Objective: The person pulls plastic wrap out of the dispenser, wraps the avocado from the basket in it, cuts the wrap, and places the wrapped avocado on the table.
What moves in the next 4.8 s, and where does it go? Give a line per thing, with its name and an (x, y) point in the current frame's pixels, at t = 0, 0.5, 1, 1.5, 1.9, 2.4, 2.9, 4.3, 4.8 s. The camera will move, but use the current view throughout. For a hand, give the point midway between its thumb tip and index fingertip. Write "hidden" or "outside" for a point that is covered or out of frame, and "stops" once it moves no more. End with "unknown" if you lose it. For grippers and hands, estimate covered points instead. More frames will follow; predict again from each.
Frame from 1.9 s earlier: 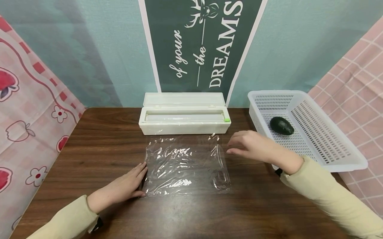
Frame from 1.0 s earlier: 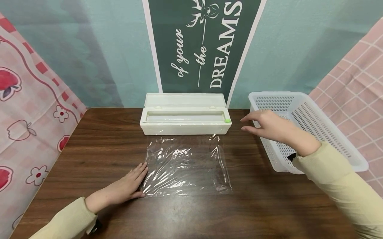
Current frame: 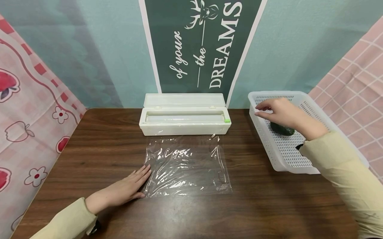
dark green avocado: (282, 127) (282, 127) (282, 127) (282, 127) (282, 127) (282, 127) (282, 127) (283, 127) (287, 120)
right hand: (262, 112) (270, 107) (279, 105) (283, 108) (283, 113) (282, 117) (282, 122) (282, 124) (286, 118)

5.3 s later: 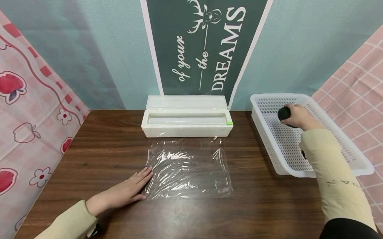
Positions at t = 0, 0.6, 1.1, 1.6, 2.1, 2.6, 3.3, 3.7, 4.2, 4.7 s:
dark green avocado: (289, 117) (289, 110) (288, 109) (286, 107) (283, 107) (277, 108) (267, 112) (263, 114) (256, 116) (249, 119)
right hand: (290, 114) (290, 107) (290, 107) (289, 106) (286, 106) (280, 108) (269, 112) (264, 113) (257, 116) (251, 119)

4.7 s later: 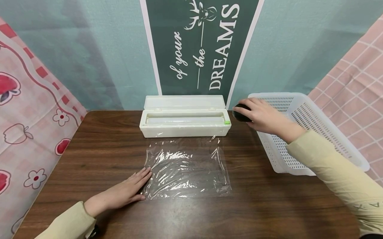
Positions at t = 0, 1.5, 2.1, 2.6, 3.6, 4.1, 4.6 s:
dark green avocado: (245, 113) (226, 126) (214, 132) (207, 136) (198, 146) (193, 152) (190, 156)
right hand: (247, 114) (226, 127) (215, 134) (207, 139) (198, 150) (192, 155) (188, 160)

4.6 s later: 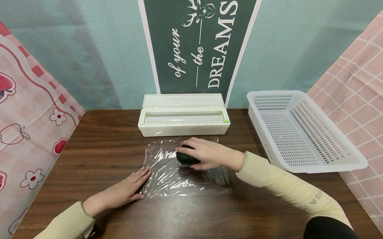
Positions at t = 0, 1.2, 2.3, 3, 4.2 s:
dark green avocado: (189, 155) (184, 163) stops
right hand: (187, 159) (180, 166) (181, 164) (181, 165) (201, 175)

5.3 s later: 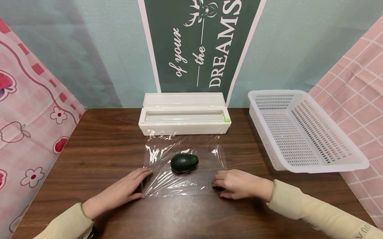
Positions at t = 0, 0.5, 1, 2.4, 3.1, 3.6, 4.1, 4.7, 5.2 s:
clear plastic wrap sheet: (186, 167) (185, 166) (184, 166) (184, 166) (184, 164) (184, 161) (184, 158) stops
left hand: (151, 185) (149, 184) (148, 194) (147, 194) (146, 191) (146, 182) (145, 176) (145, 170) (144, 166)
right hand: (222, 194) (225, 193) (226, 192) (225, 191) (224, 184) (226, 173) (227, 166) (226, 161) (226, 157)

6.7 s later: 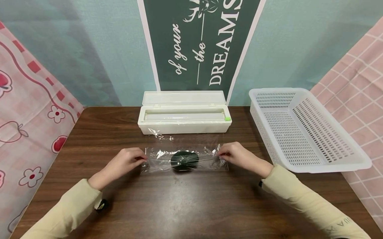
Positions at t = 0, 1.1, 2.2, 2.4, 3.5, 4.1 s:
left hand: (148, 161) (155, 166) (150, 164) (151, 161) (177, 161) (180, 160)
right hand: (223, 157) (220, 162) (221, 160) (220, 157) (195, 160) (190, 159)

